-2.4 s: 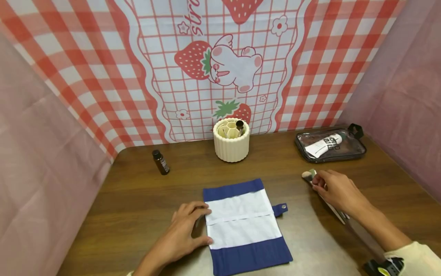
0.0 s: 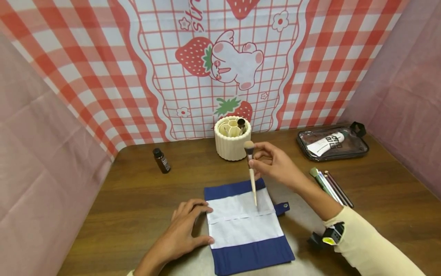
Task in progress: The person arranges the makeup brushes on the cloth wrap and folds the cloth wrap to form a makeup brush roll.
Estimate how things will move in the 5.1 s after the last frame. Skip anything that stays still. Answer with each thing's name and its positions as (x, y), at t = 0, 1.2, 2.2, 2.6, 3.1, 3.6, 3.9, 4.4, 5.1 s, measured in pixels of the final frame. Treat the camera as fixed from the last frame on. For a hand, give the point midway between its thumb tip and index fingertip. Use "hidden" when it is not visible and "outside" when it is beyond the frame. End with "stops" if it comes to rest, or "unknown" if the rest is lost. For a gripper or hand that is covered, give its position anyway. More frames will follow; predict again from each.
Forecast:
cream-handled makeup brush: (252, 176) (213, 205) (216, 218) (219, 225) stops
green makeup brush: (329, 192) (329, 192) (329, 192) (329, 192) (329, 192) (329, 192) (331, 194) (326, 195) (308, 173)
right hand: (250, 156) (209, 184) (214, 200) (217, 210) (247, 183) (315, 171) (322, 181) (317, 185) (302, 160)

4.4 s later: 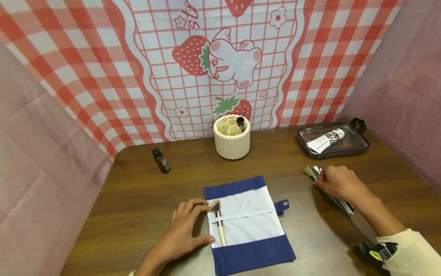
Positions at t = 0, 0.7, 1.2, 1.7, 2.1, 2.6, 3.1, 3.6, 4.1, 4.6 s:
green makeup brush: (327, 192) (307, 171) (278, 171) (245, 176) (232, 183) (230, 203) (232, 215) (233, 222) stops
right hand: (318, 183) (301, 158) (278, 152) (246, 156) (231, 163) (226, 183) (227, 195) (229, 204) (231, 198) (278, 169)

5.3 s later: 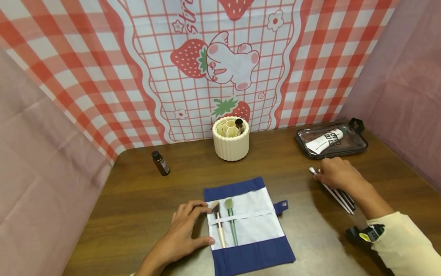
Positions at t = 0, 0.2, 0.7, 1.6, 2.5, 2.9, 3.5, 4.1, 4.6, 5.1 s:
thin white makeup brush: (331, 191) (329, 192) (314, 182) (278, 171) (243, 186) (241, 195) (241, 205) (245, 219) stops
right hand: (319, 177) (317, 179) (303, 170) (274, 156) (242, 171) (240, 179) (236, 183) (239, 200) (244, 193) (296, 168)

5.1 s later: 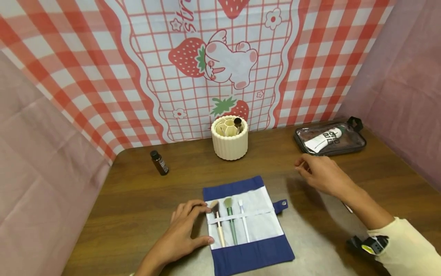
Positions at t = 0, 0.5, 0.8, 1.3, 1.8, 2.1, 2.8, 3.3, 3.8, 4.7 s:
thin white makeup brush: (335, 190) (335, 190) (335, 190) (326, 193) (301, 169) (280, 165) (250, 181) (249, 190) (252, 205) (256, 220)
right hand: (295, 167) (327, 176) (325, 178) (317, 180) (295, 157) (276, 153) (248, 162) (245, 172) (245, 185) (255, 196)

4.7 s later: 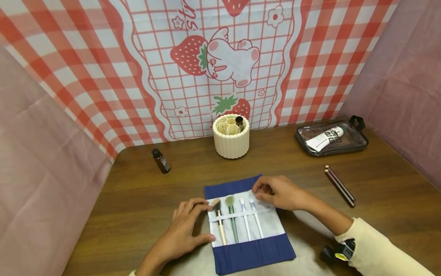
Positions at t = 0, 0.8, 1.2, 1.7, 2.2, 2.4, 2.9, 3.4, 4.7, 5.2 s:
dark brown makeup brush: (340, 188) (340, 188) (338, 189) (329, 187) (301, 174) (291, 171) (265, 180) (258, 189) (259, 202) (262, 214)
right hand: (256, 195) (334, 175) (331, 180) (323, 179) (295, 164) (284, 160) (261, 165) (255, 175) (255, 187) (257, 197)

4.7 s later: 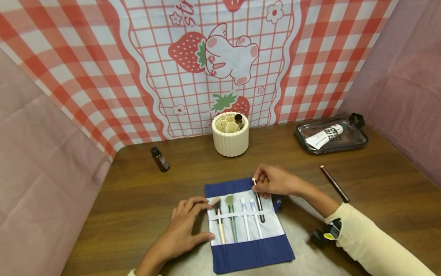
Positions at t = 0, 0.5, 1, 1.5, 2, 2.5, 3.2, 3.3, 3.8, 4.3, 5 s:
dark brown makeup brush: (258, 200) (262, 213) (263, 218) stops
dark brown makeup brush: (335, 184) (335, 184) (335, 184) (335, 184) (335, 181) (330, 180) (310, 176) (304, 173) (272, 169) (263, 185) (270, 211)
right hand: (254, 186) (257, 196) (257, 197) (297, 168) (326, 173) (322, 172) (303, 166) (297, 163) (267, 156) (258, 173) (261, 193)

